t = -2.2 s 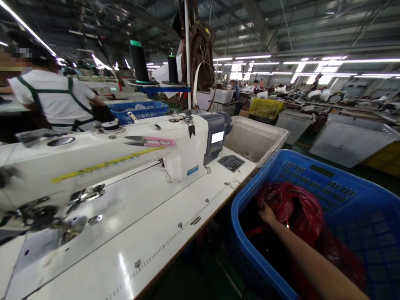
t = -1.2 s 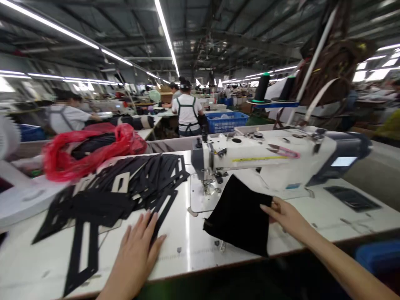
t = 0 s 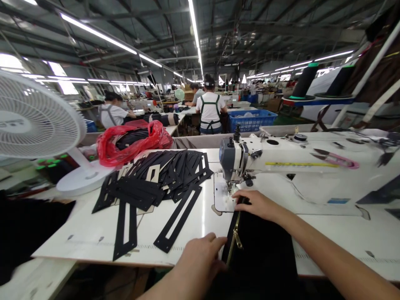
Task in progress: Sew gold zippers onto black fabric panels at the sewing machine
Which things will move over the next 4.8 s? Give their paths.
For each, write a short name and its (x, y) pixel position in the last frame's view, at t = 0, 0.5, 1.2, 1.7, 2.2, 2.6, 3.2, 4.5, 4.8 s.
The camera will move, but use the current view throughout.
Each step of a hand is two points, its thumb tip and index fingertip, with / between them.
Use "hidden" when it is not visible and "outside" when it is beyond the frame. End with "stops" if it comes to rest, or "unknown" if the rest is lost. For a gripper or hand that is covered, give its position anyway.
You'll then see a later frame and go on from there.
black fabric panel with gold zipper: (261, 250) (268, 239) (268, 241) (271, 231) (267, 232) (265, 229) (263, 233) (261, 236) (263, 239)
black slotted zipper frame piece: (179, 218) (179, 218) (179, 218) (179, 218) (179, 218) (179, 218) (179, 218) (196, 240) (195, 233)
left hand: (222, 263)/(230, 240) (249, 263)/(245, 212) (252, 262)/(240, 203) (250, 264)/(239, 205) (213, 242)/(215, 209) (252, 291)/(252, 270) (249, 290)/(250, 270) (181, 265)/(195, 229) (179, 222)/(192, 213)
right hand: (237, 203)/(235, 199) (276, 209)/(283, 212) (276, 213)/(283, 202) (247, 242)/(253, 246) (248, 220)/(241, 206) (241, 245)/(238, 245) (247, 227)/(245, 233) (242, 246)/(239, 209) (243, 246)/(240, 211)

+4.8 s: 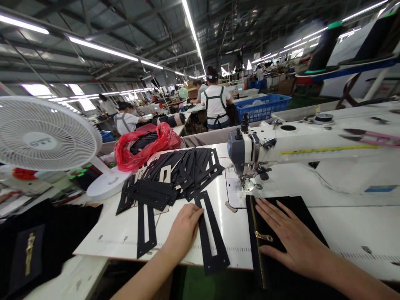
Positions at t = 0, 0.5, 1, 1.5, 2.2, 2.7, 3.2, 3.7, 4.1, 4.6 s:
black fabric panel with gold zipper: (286, 238) (291, 238) (292, 236) (292, 232) (291, 232) (287, 225) (283, 216) (276, 203) (278, 202) (281, 217)
black slotted zipper frame piece: (211, 232) (262, 247) (261, 233) (263, 227) (265, 234) (260, 227) (256, 218) (252, 205) (252, 201) (257, 208)
left hand: (194, 221)/(206, 211) (250, 220)/(256, 212) (248, 217)/(255, 207) (243, 219)/(255, 209) (243, 216)/(256, 210) (250, 218)/(256, 207) (250, 209)/(254, 201) (246, 197)/(250, 191) (248, 197)/(252, 190) (239, 203)/(247, 194)
right hand: (264, 244)/(257, 208) (268, 244)/(256, 208) (259, 239)/(251, 205) (262, 240)/(254, 205) (269, 233)/(255, 206) (268, 233)/(254, 208) (266, 225)/(252, 201) (262, 211)/(249, 190) (261, 211)/(251, 188) (257, 211)/(250, 188)

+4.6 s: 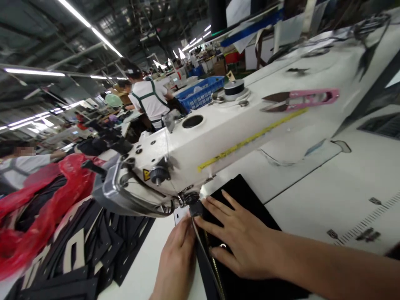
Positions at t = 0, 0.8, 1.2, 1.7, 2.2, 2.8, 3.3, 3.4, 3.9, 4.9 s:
black fabric panel with gold zipper: (244, 233) (235, 220) (232, 222) (232, 220) (234, 226) (235, 218) (235, 214) (234, 213) (230, 203) (225, 205)
black slotted zipper frame piece: (208, 254) (209, 248) (210, 250) (211, 247) (214, 255) (211, 242) (211, 241) (209, 236) (207, 222) (207, 225)
left hand: (193, 238)/(200, 218) (199, 229)/(203, 214) (199, 228)/(202, 215) (197, 229)/(202, 214) (198, 226)/(201, 218) (196, 225)/(201, 217) (197, 243)/(205, 230) (197, 238)/(203, 226) (194, 223)/(199, 214) (200, 236)/(204, 220)
right hand: (210, 254)/(195, 217) (222, 238)/(195, 220) (221, 235)/(195, 221) (220, 233)/(194, 219) (220, 234)/(195, 217) (217, 223)/(192, 209) (220, 239)/(197, 221) (219, 236)/(196, 219) (214, 220)/(198, 210) unknown

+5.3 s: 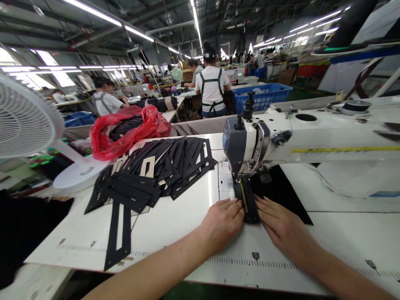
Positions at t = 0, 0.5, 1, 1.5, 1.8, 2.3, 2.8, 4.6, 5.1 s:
black fabric panel with gold zipper: (275, 193) (273, 188) (274, 183) (275, 180) (274, 178) (275, 178) (274, 178) hidden (291, 219)
black slotted zipper frame piece: (247, 198) (247, 195) (245, 187) (245, 185) (244, 184) (244, 183) (244, 183) hidden (270, 188)
left hand: (242, 216)/(246, 210) (242, 205)/(244, 204) (240, 192)/(239, 195) (239, 191)/(240, 193) (238, 190)/(239, 192) (237, 189)/(238, 190) (237, 187)/(238, 189) unknown
right hand: (265, 218)/(245, 207) (261, 206)/(244, 199) (257, 193)/(247, 193) (256, 188)/(247, 189) (255, 185)/(247, 186) stops

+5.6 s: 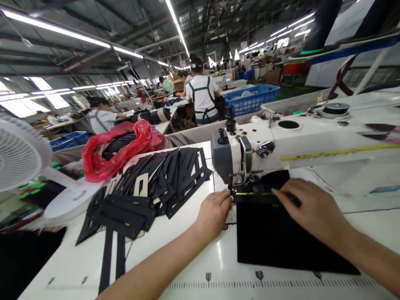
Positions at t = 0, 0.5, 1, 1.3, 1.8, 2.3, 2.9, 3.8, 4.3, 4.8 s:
black fabric panel with gold zipper: (284, 229) (285, 226) (285, 226) (283, 229) (278, 221) (282, 220) (282, 218) (251, 238) (248, 234) (251, 237)
black slotted zipper frame piece: (262, 195) (272, 189) (270, 189) (271, 189) (270, 185) (271, 184) (270, 185) (250, 238) stops
left hand: (231, 206)/(234, 199) (232, 201)/(235, 200) (234, 201)/(236, 200) (233, 202)/(237, 200) (233, 197)/(234, 198) (233, 196)/(234, 198) (232, 196)/(234, 197) (236, 208)/(236, 203) (236, 210)/(237, 200) (234, 207)/(236, 199)
right hand: (274, 193)/(279, 198) (243, 206)/(239, 203) (245, 203)/(238, 194) (244, 204)/(237, 195) (243, 198)/(237, 193) (247, 197)/(237, 191) (247, 198)/(238, 190) (250, 246)/(242, 219) unknown

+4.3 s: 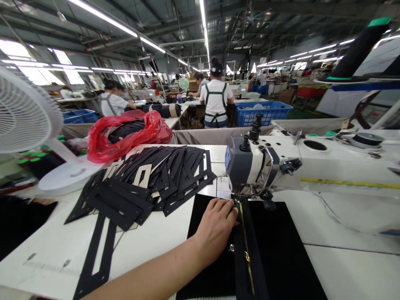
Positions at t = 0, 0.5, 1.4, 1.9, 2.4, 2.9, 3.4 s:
black fabric panel with gold zipper: (247, 250) (250, 253) (278, 241) (289, 265) (282, 253) (282, 254) (284, 261)
black slotted zipper frame piece: (248, 250) (246, 253) (268, 239) (253, 254) (251, 255) stops
left hand: (238, 221)/(239, 210) (235, 218)/(239, 210) (260, 226)/(258, 221) (241, 242)/(239, 249) (235, 224)/(235, 224) (236, 225)/(236, 223) (235, 225)/(237, 219)

